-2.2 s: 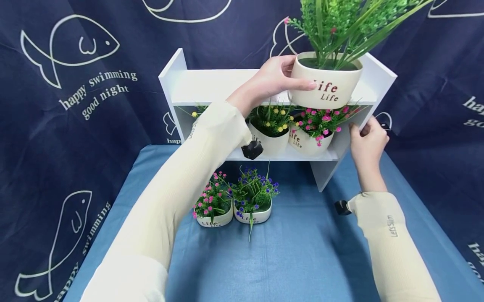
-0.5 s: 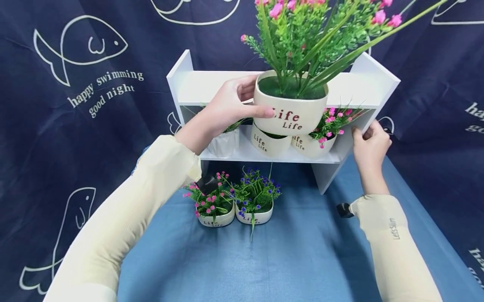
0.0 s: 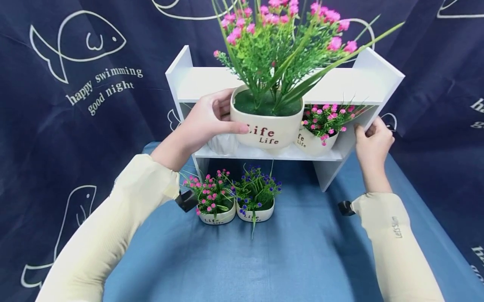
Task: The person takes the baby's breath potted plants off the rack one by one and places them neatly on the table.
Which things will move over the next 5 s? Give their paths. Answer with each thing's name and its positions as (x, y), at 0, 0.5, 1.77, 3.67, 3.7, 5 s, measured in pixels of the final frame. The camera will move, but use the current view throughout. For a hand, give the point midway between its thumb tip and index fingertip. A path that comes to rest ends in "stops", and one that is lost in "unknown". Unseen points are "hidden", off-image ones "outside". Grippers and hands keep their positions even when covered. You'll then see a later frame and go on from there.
tall pink flowers in cream Life pot: (268, 98) (253, 128) (192, 172) (133, 191) (133, 191) (173, 195)
left hand: (255, 108) (240, 137) (185, 183) (128, 208) (128, 208) (163, 207)

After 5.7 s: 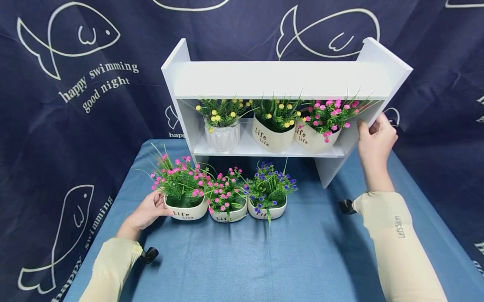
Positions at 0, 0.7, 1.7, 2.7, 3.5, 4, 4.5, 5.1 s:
tall pink flowers in cream Life pot: (185, 193) (201, 192) (222, 190) (226, 197) stops
short pink flowers in cream Life pot: (227, 199) (243, 197) (262, 198) (266, 199) stops
purple flowers in cream Life pot: (268, 195) (284, 194) (306, 195) (309, 195) stops
left hand: (176, 205) (193, 203) (214, 198) (217, 201) (219, 205) (206, 200) (204, 191) (202, 169)

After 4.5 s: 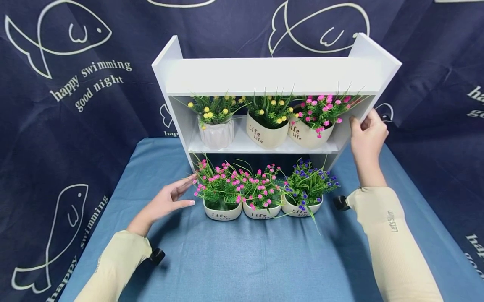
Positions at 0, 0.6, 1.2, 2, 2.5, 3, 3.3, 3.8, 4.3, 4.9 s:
yellow flowers in white faceted pot: (216, 122) (216, 122) (216, 122) (216, 123) (217, 124) (217, 124) (217, 123) (218, 125) (215, 131) (209, 141)
left hand: (199, 189) (196, 167) (203, 143) (209, 125) (215, 118) (221, 115) (220, 117) (221, 120) (220, 129) (212, 136)

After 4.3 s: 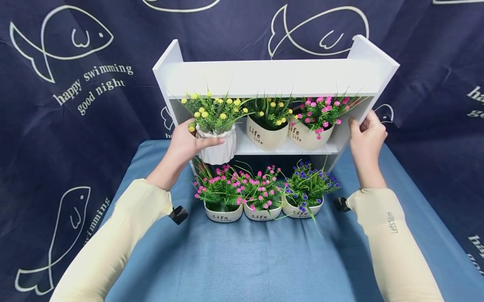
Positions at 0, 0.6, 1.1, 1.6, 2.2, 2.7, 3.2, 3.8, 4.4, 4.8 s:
yellow flowers in white faceted pot: (216, 133) (210, 143) (209, 163) (213, 181) (216, 202) (218, 211) (219, 224) (221, 231) stops
left hand: (220, 131) (212, 138) (210, 159) (213, 181) (217, 206) (218, 219) (218, 229) (221, 237) stops

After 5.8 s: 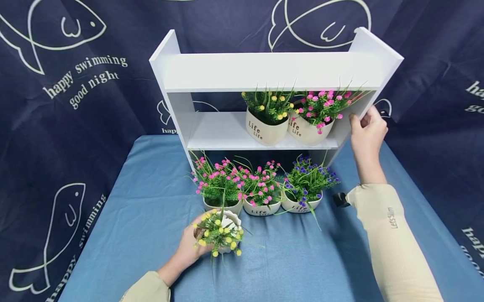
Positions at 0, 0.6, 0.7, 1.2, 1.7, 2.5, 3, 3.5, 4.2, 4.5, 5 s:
left hand: (219, 230) (218, 228) (217, 229) (214, 231) (195, 202) (178, 106) stops
right hand: (358, 107) (359, 106) (358, 106) (358, 107) (358, 107) (359, 108) (359, 108) (371, 117) (326, 131) (308, 132) (296, 129)

